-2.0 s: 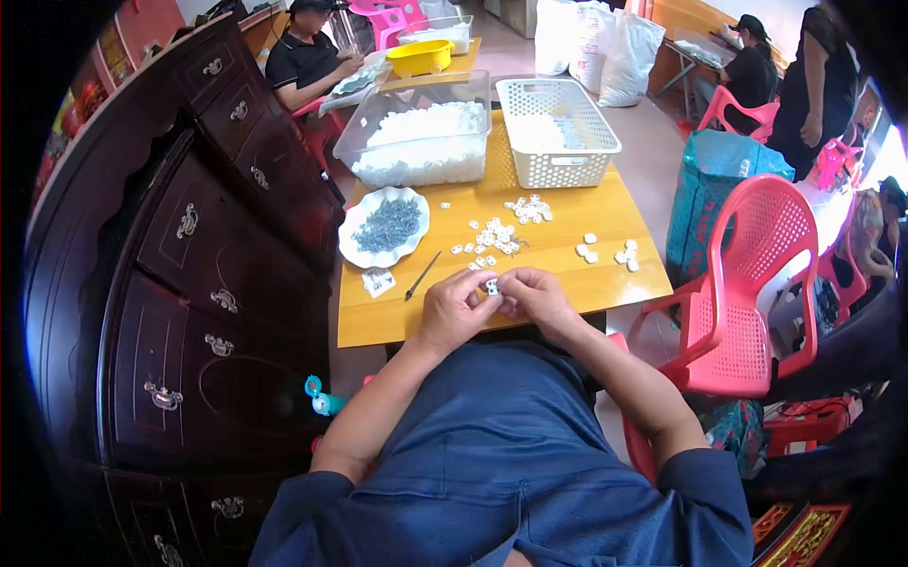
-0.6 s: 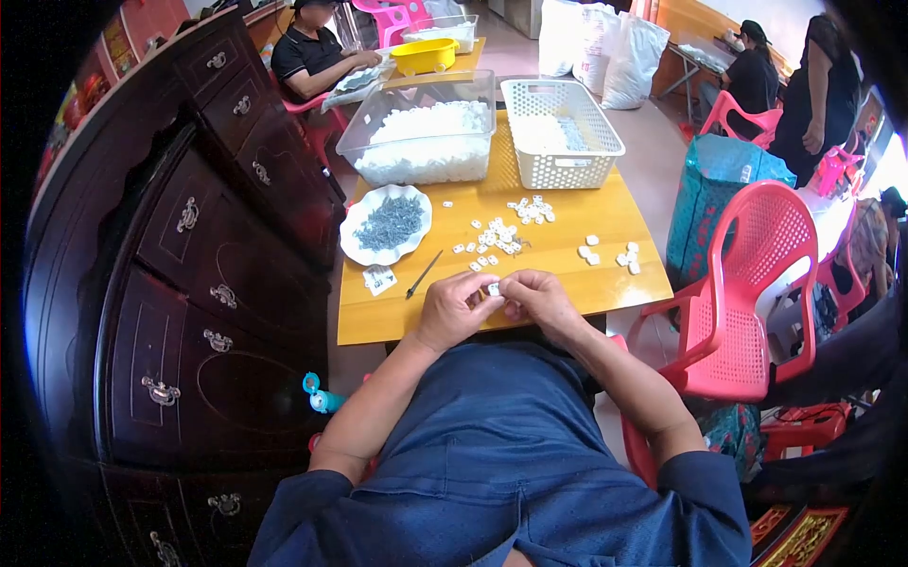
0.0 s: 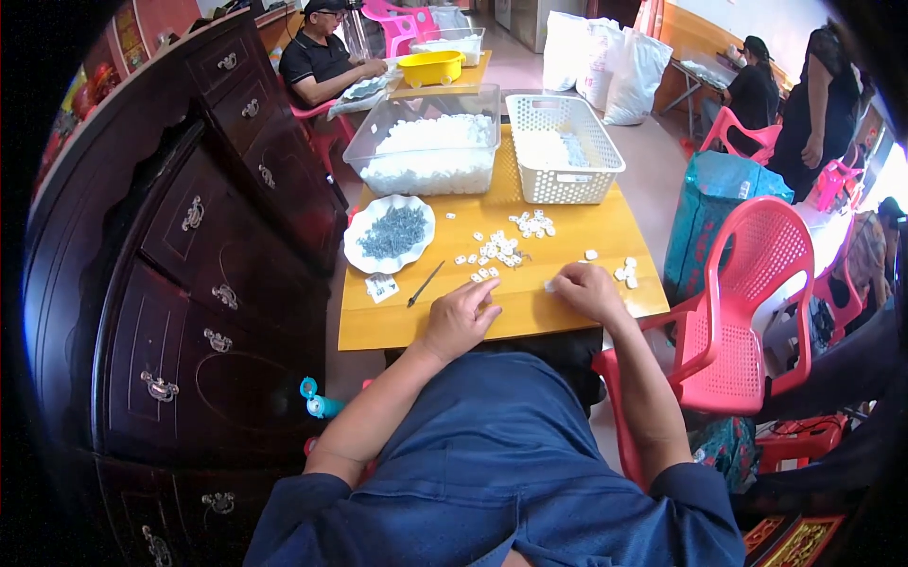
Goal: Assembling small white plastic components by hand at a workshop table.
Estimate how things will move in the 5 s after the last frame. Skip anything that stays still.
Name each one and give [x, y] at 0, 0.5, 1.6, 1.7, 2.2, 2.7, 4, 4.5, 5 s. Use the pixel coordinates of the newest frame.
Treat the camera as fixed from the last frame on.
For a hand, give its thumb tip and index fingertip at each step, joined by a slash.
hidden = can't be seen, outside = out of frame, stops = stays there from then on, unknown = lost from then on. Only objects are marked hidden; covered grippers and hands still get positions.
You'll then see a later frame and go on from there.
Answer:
small white plastic assembly: [549, 286] [598, 278] hidden hidden hidden [598, 278] stops
small white plastic housing: hidden hidden hidden hidden hidden hidden hidden [503, 257] [507, 286]
left hand: [496, 310]/[497, 282] [502, 286]/[507, 259] [510, 314]/[505, 293] [510, 318]/[506, 295] [508, 329]/[504, 305] [509, 344]/[506, 327] [508, 332]/[506, 328] [488, 292]/[490, 291] [499, 295]/[500, 294]
right hand: [554, 279]/[559, 283] [606, 262]/[613, 266] [544, 276]/[553, 277] [538, 278]/[548, 279] [527, 252]/[539, 252] [513, 255]/[518, 253] [505, 270]/[513, 267] [508, 263]/[510, 260] [516, 290]/[513, 289]

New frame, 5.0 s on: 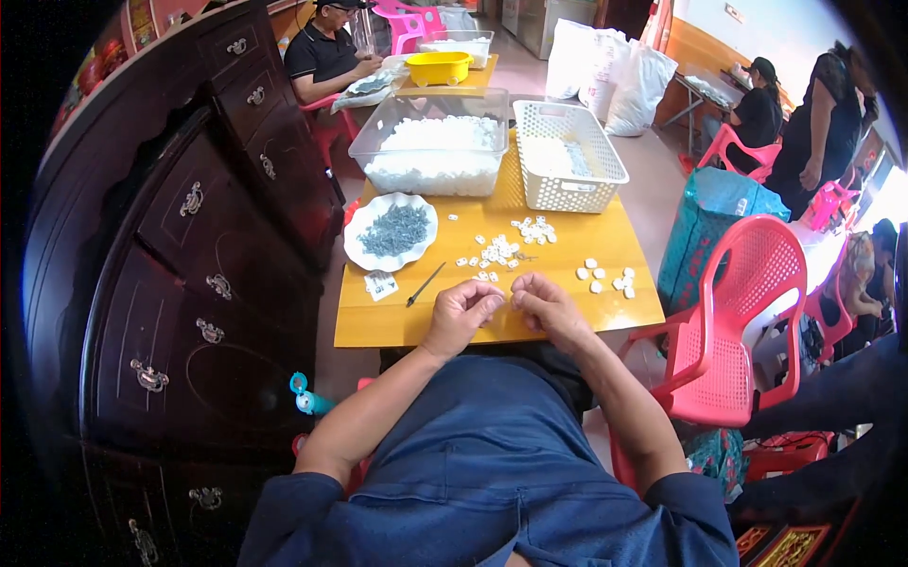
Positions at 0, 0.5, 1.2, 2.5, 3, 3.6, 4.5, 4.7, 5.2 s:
small white plastic housing: [507, 290] [511, 322] [509, 313] [506, 305] [504, 306] [501, 300] [519, 289] stops
left hand: [499, 299]/[500, 298] [502, 309]/[503, 306] [502, 311]/[502, 310] [494, 304]/[494, 304] [494, 303]/[494, 304] [494, 301]/[496, 298] [491, 253]/[492, 251] [493, 253]/[502, 250] [495, 264]/[500, 260]
right hand: [516, 295]/[513, 294] [510, 304]/[508, 314] [513, 300]/[508, 301] [510, 302]/[506, 298] [508, 304]/[505, 301] [507, 300]/[504, 297] [525, 286]/[524, 282] stops

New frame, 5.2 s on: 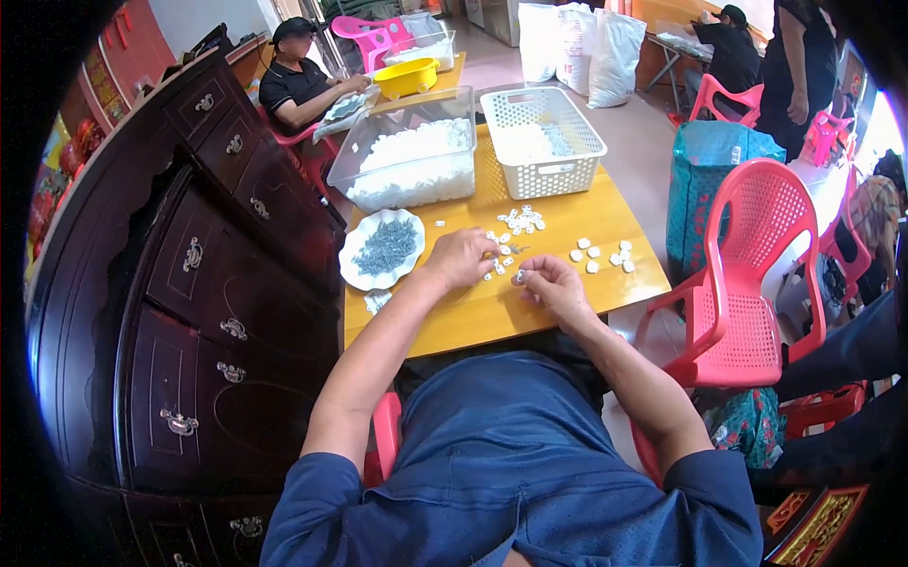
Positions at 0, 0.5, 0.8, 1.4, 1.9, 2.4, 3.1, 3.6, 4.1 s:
small white plastic housing: [519, 278] [519, 278] [520, 276] [516, 280] [511, 289] [510, 290] [508, 293] [505, 295] [502, 298]
small white plastic cap: hidden hidden hidden [483, 276] [487, 286] [493, 290] [495, 293] stops
left hand: [489, 262]/[493, 257] [486, 260]/[484, 256] [481, 269]/[485, 258] [483, 288]/[485, 279] [488, 292]/[489, 279] [495, 300]/[494, 283] [495, 300]/[495, 285] [497, 301]/[498, 287] [501, 305]/[504, 290]
right hand: [523, 275]/[521, 270] [522, 274]/[521, 269] [523, 276]/[521, 271] [521, 279]/[519, 274] [515, 286]/[512, 281] [513, 290]/[510, 284] [511, 291]/[509, 287] [510, 294]/[507, 290] [507, 295]/[504, 294]

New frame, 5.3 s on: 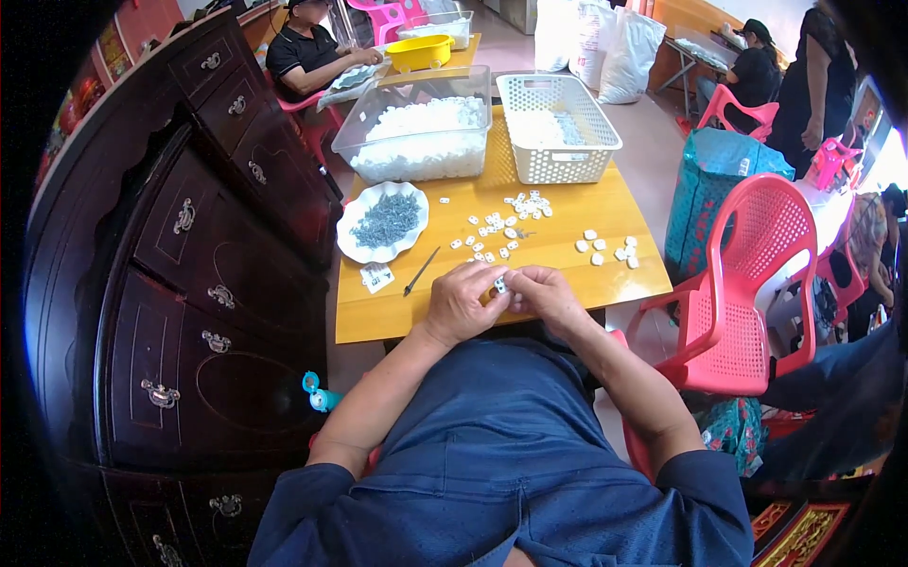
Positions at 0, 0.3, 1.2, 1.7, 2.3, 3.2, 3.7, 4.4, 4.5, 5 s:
small white plastic housing: [501, 285] [501, 284] [545, 264] [589, 261] stops
small white plastic cap: [499, 285] [499, 284] [545, 264] [589, 261] stops
left hand: [505, 290]/[504, 269] [504, 290]/[505, 270] [504, 274]/[502, 262] [511, 253]/[507, 254] [503, 257]/[499, 254] [471, 270]/[471, 267] [490, 284]/[486, 266] [492, 284]/[490, 273] [491, 282]/[487, 278] [482, 272]/[480, 272]
right hand: [508, 273]/[506, 293] [509, 274]/[510, 295] [551, 254]/[550, 264] [594, 254]/[601, 257] [523, 237]/[526, 238] [518, 248]/[520, 245] [502, 275]/[501, 283] [501, 274]/[503, 289] [500, 273]/[501, 285] [501, 265]/[501, 272]

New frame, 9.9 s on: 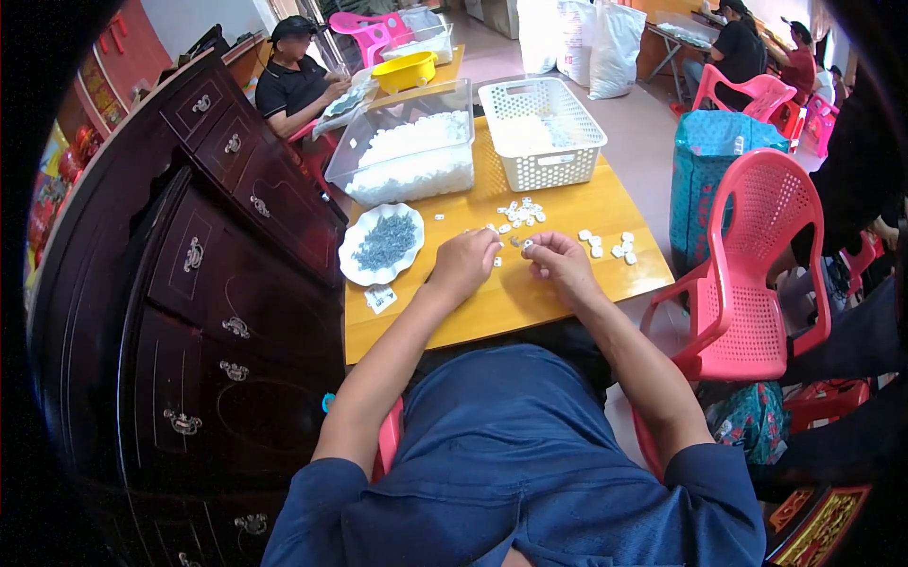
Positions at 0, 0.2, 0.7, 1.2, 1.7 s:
small white plastic housing: [528, 245] [529, 241] [520, 247] [519, 248] [510, 261]
small white plastic cap: hidden [540, 291] [521, 280] [502, 270] [495, 263]
left hand: [498, 247]/[497, 244] [535, 290]/[534, 286] [536, 296]/[536, 294] [505, 276]/[504, 262] [495, 269]/[496, 254]
right hand: [528, 250]/[529, 246] [529, 246]/[530, 241] [521, 251]/[523, 247] [523, 250]/[523, 246] [515, 264]/[513, 257]

